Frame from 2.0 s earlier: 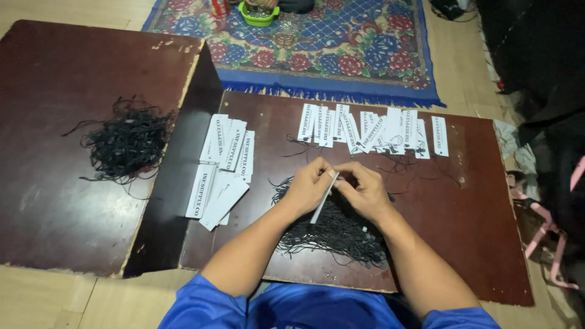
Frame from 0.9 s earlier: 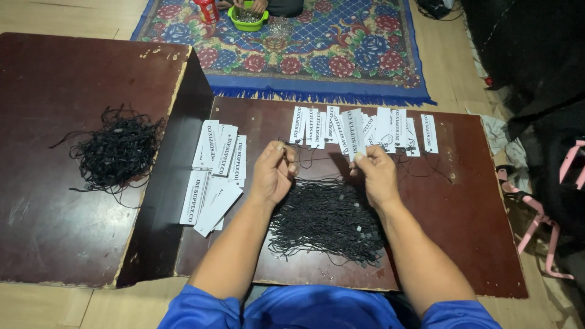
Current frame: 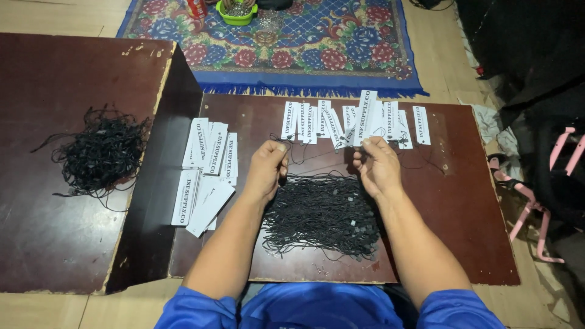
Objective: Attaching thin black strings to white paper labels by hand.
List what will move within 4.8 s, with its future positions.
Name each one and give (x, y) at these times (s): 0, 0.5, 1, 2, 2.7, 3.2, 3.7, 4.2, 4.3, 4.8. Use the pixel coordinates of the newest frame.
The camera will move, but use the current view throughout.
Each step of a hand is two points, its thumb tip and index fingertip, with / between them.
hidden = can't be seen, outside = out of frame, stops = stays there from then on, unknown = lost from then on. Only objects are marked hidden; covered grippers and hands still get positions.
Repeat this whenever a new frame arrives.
white paper label: (365, 117) (312, 208) (310, 208) (326, 189) (360, 128) (373, 122) (387, 116) (355, 122) (352, 123) (351, 119)
thin black string: (322, 154) (315, 177) (305, 176) (303, 154) (315, 145) (325, 177) (348, 160) (328, 152) (328, 153) hidden
left hand: (285, 149)/(282, 151) (290, 149)/(288, 152) (290, 156)/(288, 155) (254, 138)/(248, 135) (263, 140)/(256, 136) (324, 187)/(322, 178) (316, 177)/(315, 167) (300, 159)/(299, 155) (297, 157)/(295, 154) (284, 156)/(285, 153)
right hand: (365, 142)/(367, 144) (347, 151)/(350, 143) (307, 198)/(309, 171) (336, 168)/(331, 159) (367, 142)/(373, 140) (352, 155)/(335, 137) (384, 134)/(385, 129) (359, 148)/(356, 140) (358, 148)/(355, 138) (350, 165)/(349, 161)

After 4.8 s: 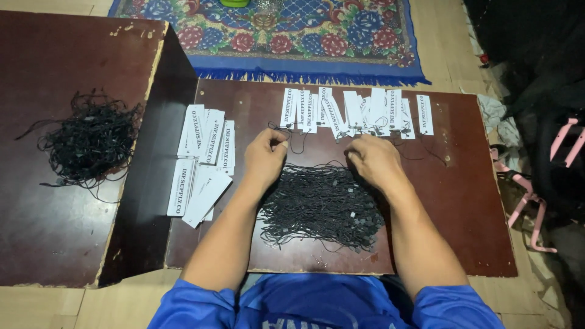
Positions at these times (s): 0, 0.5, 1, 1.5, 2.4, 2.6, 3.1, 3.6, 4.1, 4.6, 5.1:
thin black string: hidden hidden hidden (331, 162) (334, 166) (340, 152) (320, 157) (326, 168) stops
left hand: (283, 145)/(284, 142) (304, 158)/(304, 154) (305, 159)/(305, 154) (310, 163)/(310, 156) (328, 173)/(326, 171) (315, 159)/(313, 161) (287, 141)/(287, 143) (323, 167)/(321, 174) (320, 163)/(318, 169) (319, 161)/(314, 170) (220, 137)/(203, 134)
right hand: (350, 156)/(349, 151) (363, 160)/(365, 157) (357, 170)/(358, 166) (357, 170)/(359, 164) (342, 165)/(340, 158) (364, 145)/(363, 138) (366, 160)/(355, 158) (320, 173)/(319, 166) (322, 171)/(320, 161) (322, 166)/(322, 168) (327, 159)/(327, 161)

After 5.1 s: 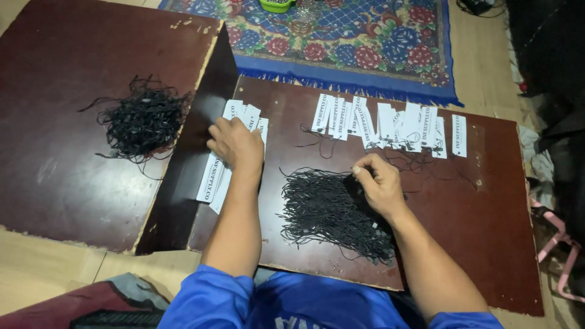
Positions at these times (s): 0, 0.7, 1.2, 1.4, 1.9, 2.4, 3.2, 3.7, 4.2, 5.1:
white paper label: hidden (253, 122) (288, 130) (311, 144) (334, 161) (331, 157) (350, 173) (351, 178) stops
thin black string: (353, 173) (350, 174) (352, 174) (351, 172) (356, 170) (353, 171) (363, 164) stops
left hand: (254, 134)/(239, 129) (239, 121)/(236, 123) (289, 135)/(285, 123) (311, 146)/(310, 131) (334, 154)/(340, 138) (333, 152)/(336, 138) (348, 171)/(357, 154) (354, 178)/(363, 158) (355, 181)/(363, 160) (352, 172)/(360, 161)
right hand: (357, 167)/(356, 170) (354, 170)/(355, 174) (356, 168)/(355, 172) (357, 166)/(357, 170) (361, 164)/(360, 166) (359, 165)/(358, 168) (366, 160)/(363, 163) (368, 160)/(366, 164) (369, 160)/(367, 163) (362, 162)/(361, 166)

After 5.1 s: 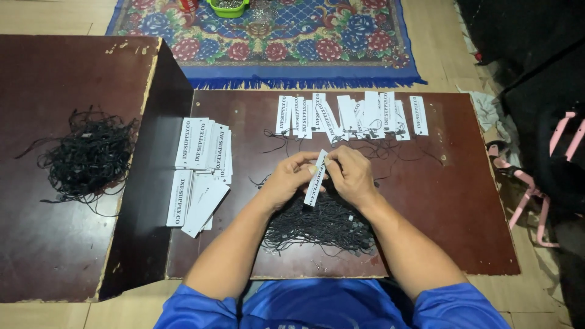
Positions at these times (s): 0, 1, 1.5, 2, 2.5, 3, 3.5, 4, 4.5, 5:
white paper label: (315, 178) (309, 161) (356, 116) (400, 97) (387, 111) stops
thin black string: (327, 161) (310, 171) (310, 154) (365, 146) (367, 149) hidden hidden hidden hidden hidden
left hand: (318, 169)/(325, 157) (287, 150)/(290, 153) (257, 136)/(256, 139) (268, 139)/(268, 140) (268, 139)/(269, 139) (282, 148)/(284, 149) (311, 173)/(315, 165) stops
right hand: (327, 158)/(327, 161) (327, 166)/(328, 166) (353, 138)/(353, 140) (394, 124)/(401, 112) (380, 130)/(387, 117) (340, 170)/(340, 168) (339, 173)/(341, 171) (338, 175)/(343, 171) (346, 163)/(344, 159) (332, 175)/(334, 172)

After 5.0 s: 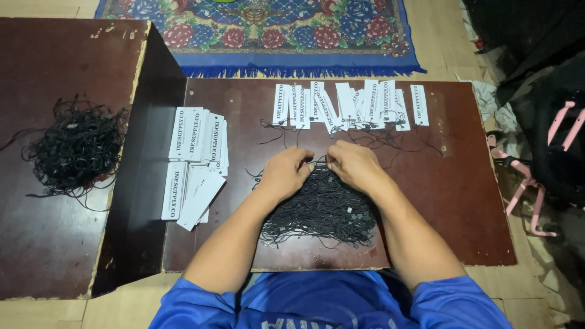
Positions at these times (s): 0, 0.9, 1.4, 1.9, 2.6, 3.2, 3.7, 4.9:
thin black string: (321, 160) (321, 160) (321, 156) (321, 155) (322, 156) (321, 166) (337, 146) (345, 144)
left hand: (308, 166)/(312, 157) (305, 167)/(312, 158) (305, 166)/(312, 157) (306, 166)/(312, 158) (311, 167)/(313, 155) (321, 170)/(317, 166) (320, 167)/(317, 166) (316, 164)/(316, 165)
right hand: (330, 167)/(332, 163) (335, 162)/(335, 159) (336, 163)/(333, 159) (338, 162)/(330, 153) (332, 156)/(329, 154) (324, 165)/(324, 161) (361, 129)/(358, 125) (373, 131)/(369, 126)

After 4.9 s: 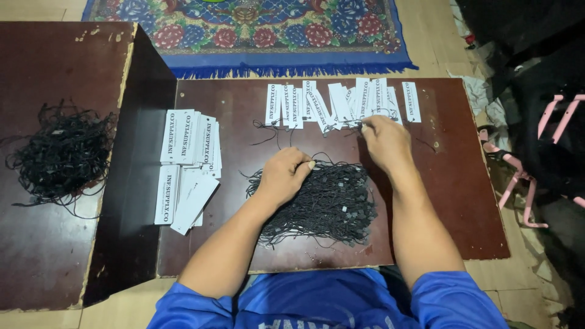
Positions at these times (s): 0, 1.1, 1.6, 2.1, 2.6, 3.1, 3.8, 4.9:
thin black string: (338, 143) (323, 134) (313, 156) (315, 168) (317, 173) (331, 172) (322, 174) (311, 140)
left hand: (310, 163)/(310, 164) (290, 146)/(294, 149) (303, 159)/(303, 158) (305, 168)/(305, 167) (307, 184)/(306, 186) (298, 180)/(300, 184) (302, 185)/(303, 186) (277, 139)/(281, 139)
right hand: (365, 129)/(362, 124) (359, 125)/(351, 129) (329, 146)/(322, 150) (326, 183)/(326, 185) (341, 183)/(336, 185) (394, 156)/(390, 144) (366, 203)/(357, 183) (347, 138)/(340, 136)

